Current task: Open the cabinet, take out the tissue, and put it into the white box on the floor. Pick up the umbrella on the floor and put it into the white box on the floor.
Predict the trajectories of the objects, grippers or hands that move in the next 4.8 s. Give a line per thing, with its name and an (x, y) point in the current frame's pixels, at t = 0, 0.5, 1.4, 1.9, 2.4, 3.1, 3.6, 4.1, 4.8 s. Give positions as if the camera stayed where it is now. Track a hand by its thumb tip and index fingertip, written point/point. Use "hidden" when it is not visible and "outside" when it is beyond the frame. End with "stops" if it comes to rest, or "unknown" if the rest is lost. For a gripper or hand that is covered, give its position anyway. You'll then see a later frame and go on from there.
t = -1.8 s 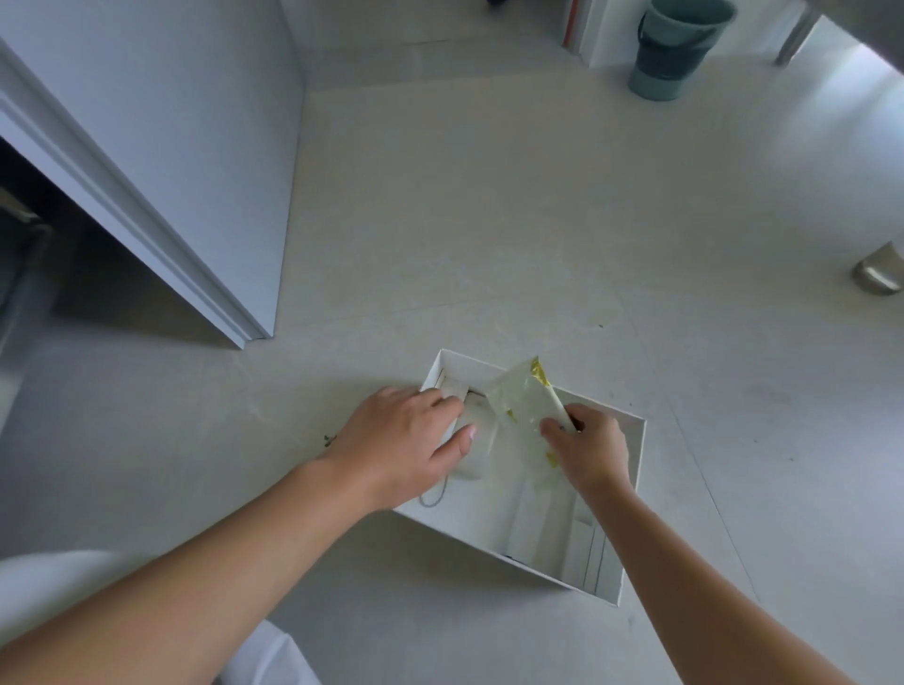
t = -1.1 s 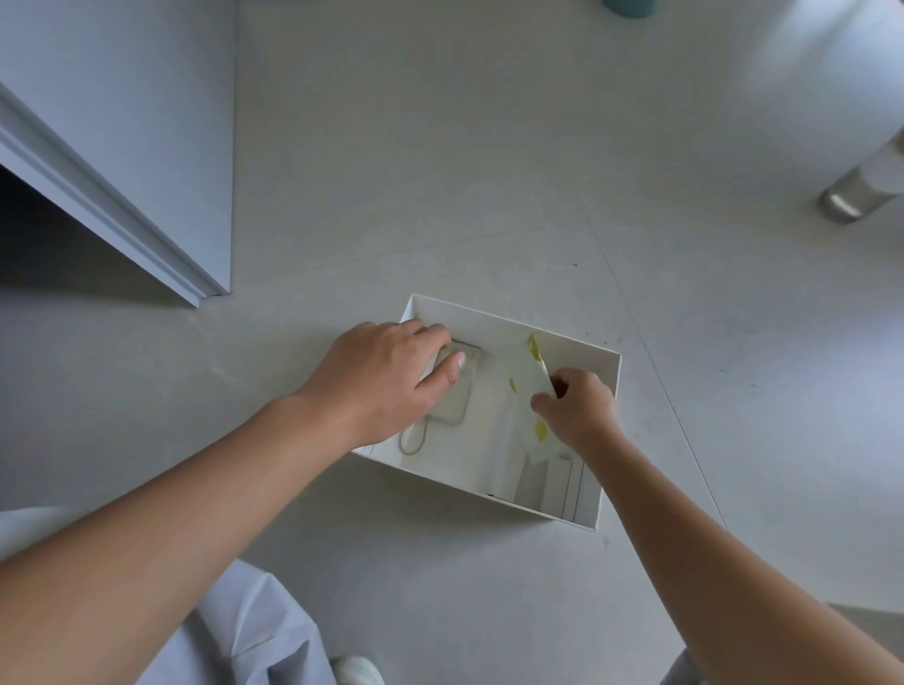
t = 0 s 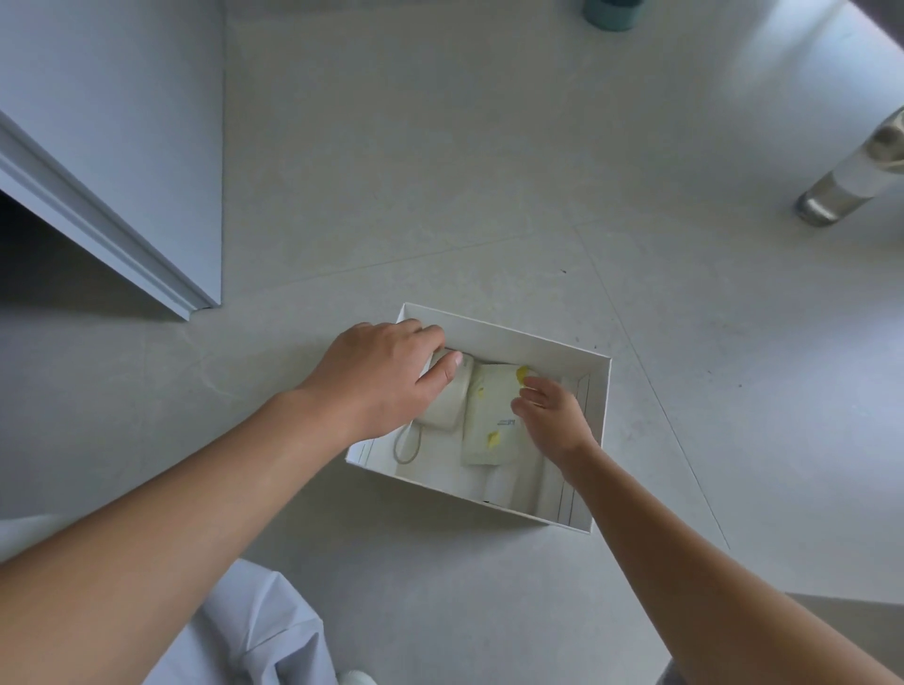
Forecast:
left hand: (454, 351)/(430, 360) (490, 296)/(468, 307) unknown
right hand: (516, 405)/(523, 382) (576, 316)/(574, 282) unknown

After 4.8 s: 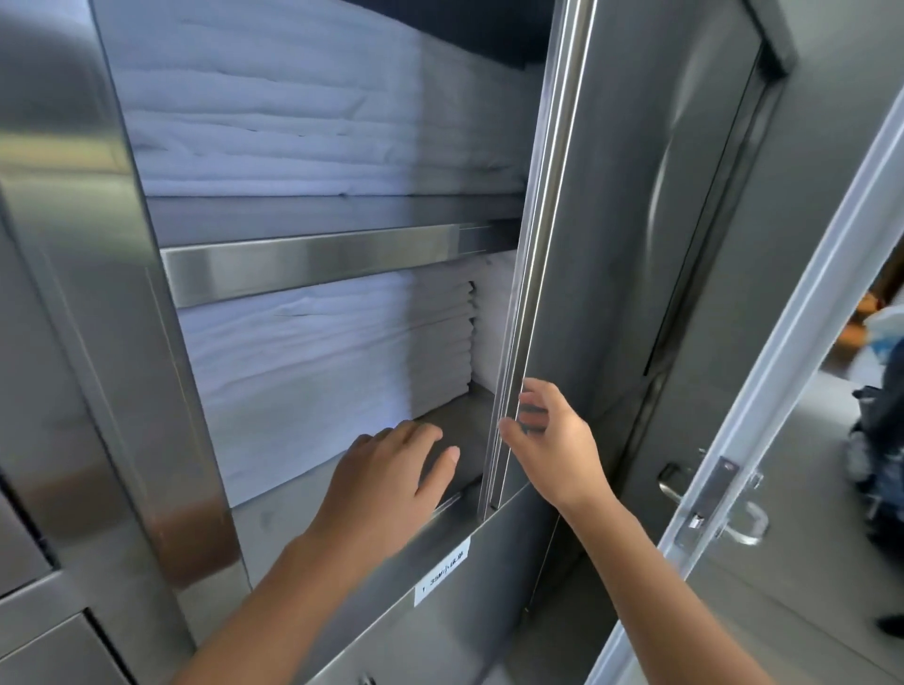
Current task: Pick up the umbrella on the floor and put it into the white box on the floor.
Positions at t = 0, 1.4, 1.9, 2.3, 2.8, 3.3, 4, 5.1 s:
stainless steel sliding cabinet door: (614, 233) (678, 212) (677, 218) (672, 225) (613, 271) (567, 280) (493, 311) (325, 657)
left hand: (451, 449)/(439, 440) (488, 391)/(471, 391) (476, 401)/(455, 398) (468, 425)/(445, 423) (429, 504)/(402, 507) (339, 609)/(312, 616) outside unknown
right hand: (502, 418)/(523, 380) (550, 381)/(571, 349) (547, 374)/(570, 349) (534, 389)/(551, 364) (474, 438)/(490, 400) (381, 512)/(392, 455) (226, 622)/(249, 543) unknown

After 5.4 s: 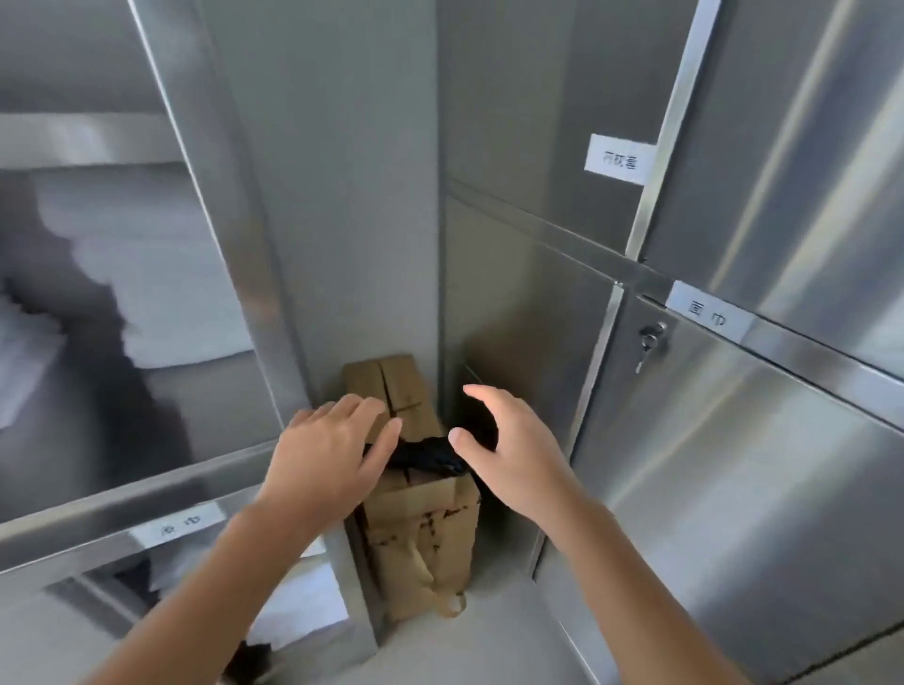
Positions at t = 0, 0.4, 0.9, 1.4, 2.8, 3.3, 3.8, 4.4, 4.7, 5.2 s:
black folded umbrella: (424, 455) (424, 455) (424, 455) (424, 455) (424, 455) (424, 455) (396, 415) (404, 419) (413, 389) (453, 259)
left hand: (394, 422)/(381, 424) (229, 428)/(229, 428) (85, 450)/(75, 452) (145, 611)/(120, 624) (391, 384)/(379, 393) (392, 411)/(385, 417) (394, 430)/(390, 443) (400, 431)/(396, 444) (405, 419)/(400, 433) (428, 348)/(419, 357)
right hand: (455, 427)/(465, 380) (294, 408)/(304, 355) (170, 422)/(161, 353) (215, 565)/(192, 503) (426, 386)/(424, 361) (420, 418)/(421, 399) (421, 470)/(427, 443) (433, 467)/(438, 453) (436, 446)/(443, 437) (454, 357)/(459, 342)

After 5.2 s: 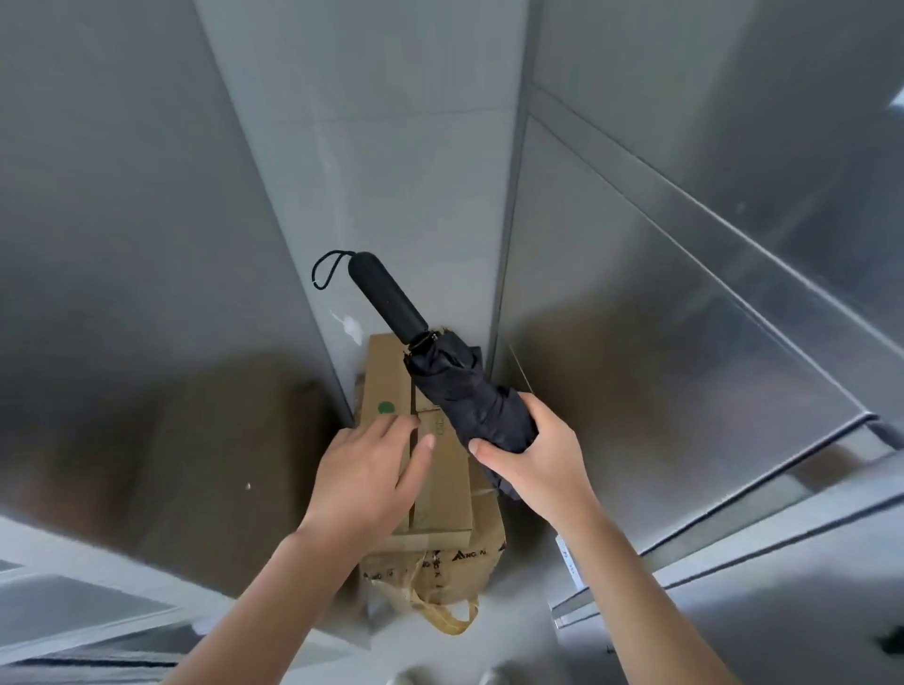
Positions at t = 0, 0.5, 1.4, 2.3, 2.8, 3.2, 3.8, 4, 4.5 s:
black folded umbrella: (449, 371) (453, 380) outside hidden hidden hidden hidden hidden outside
left hand: (427, 435)/(419, 427) (412, 459)/(403, 458) outside unknown
right hand: (475, 445)/(491, 413) (480, 466)/(501, 424) outside unknown

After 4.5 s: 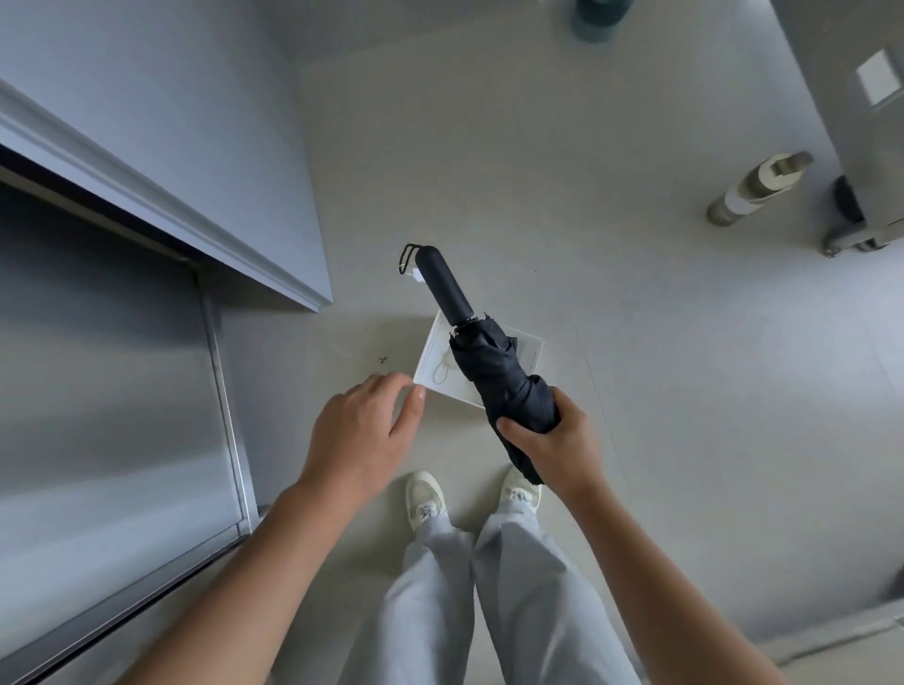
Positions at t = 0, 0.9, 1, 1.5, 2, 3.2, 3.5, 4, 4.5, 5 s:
black folded umbrella: (483, 353) (457, 310) (459, 307) (464, 295) (465, 321) (464, 372) (458, 373) (455, 387) (463, 387) (463, 387)
left hand: (417, 390)/(411, 398) (448, 334)/(444, 336) (445, 333)/(442, 334) (435, 340)/(431, 336) (439, 352)/(433, 347) (437, 354)/(432, 356) (425, 355)/(422, 353) (413, 358)/(410, 357) (425, 359)/(421, 357) (461, 352)/(456, 352)
right hand: (503, 422)/(524, 414) (476, 346)/(488, 333) (479, 343)/(490, 332) (482, 334)/(493, 324) (486, 353)/(495, 341) (471, 390)/(476, 370) (441, 371)/(444, 349) (440, 385)/(435, 378) (450, 360)/(449, 360) (475, 370)/(477, 363)

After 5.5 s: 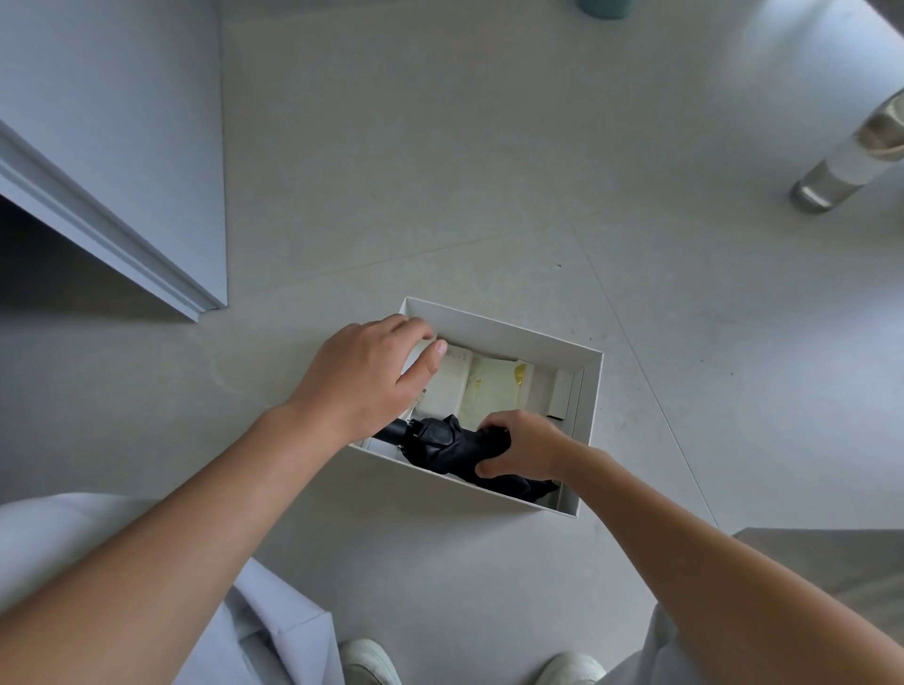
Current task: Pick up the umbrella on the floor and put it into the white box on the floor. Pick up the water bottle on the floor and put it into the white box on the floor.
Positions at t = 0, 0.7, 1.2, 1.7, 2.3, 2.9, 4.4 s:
left hand: (437, 344)/(428, 348) (425, 338)/(414, 347) (410, 330)/(399, 339) (423, 293)/(398, 300) unknown
right hand: (477, 472)/(480, 442) (463, 461)/(464, 436) (443, 394)/(446, 388) (478, 315)/(488, 278) unknown

